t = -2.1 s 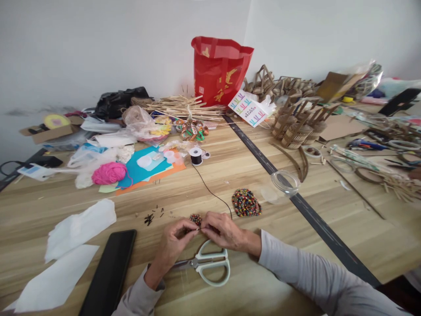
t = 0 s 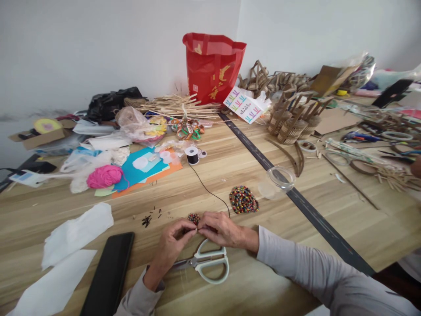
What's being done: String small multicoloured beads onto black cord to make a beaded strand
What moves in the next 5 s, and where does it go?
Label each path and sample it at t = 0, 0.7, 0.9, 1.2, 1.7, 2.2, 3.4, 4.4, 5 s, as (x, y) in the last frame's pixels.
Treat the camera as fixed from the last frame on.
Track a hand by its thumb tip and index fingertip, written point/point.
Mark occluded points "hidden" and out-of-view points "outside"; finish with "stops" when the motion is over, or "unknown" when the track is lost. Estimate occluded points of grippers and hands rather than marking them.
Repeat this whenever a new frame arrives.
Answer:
right hand: (200, 232)/(199, 233) (199, 234)/(199, 233) (199, 234)/(198, 233) (199, 233)/(199, 233) (199, 234)/(199, 232) (204, 232)/(205, 231) (202, 225)/(201, 227) (202, 222)/(203, 225) (201, 227)/(201, 230)

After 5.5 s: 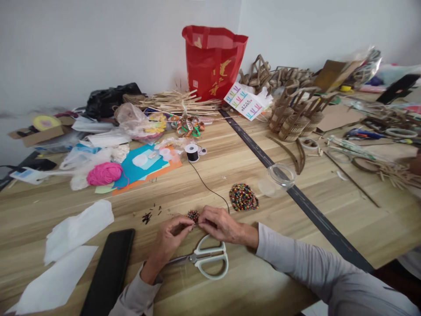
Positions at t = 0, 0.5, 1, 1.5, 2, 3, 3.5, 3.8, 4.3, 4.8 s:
right hand: (201, 225)/(200, 227) (201, 225)/(200, 228) (200, 228)/(200, 231) (199, 227)/(199, 230) (201, 224)/(201, 227) (201, 224)/(200, 227) (200, 228)/(200, 230) (205, 213)/(204, 219) (202, 215)/(204, 216) (193, 230)/(195, 227)

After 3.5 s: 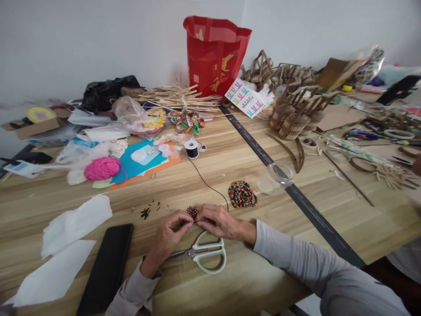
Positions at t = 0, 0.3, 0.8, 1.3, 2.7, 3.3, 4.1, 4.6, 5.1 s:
right hand: (199, 224)/(198, 226) (204, 210)/(203, 215) (200, 211)/(203, 213) (191, 225)/(194, 223) (193, 222)/(194, 225) stops

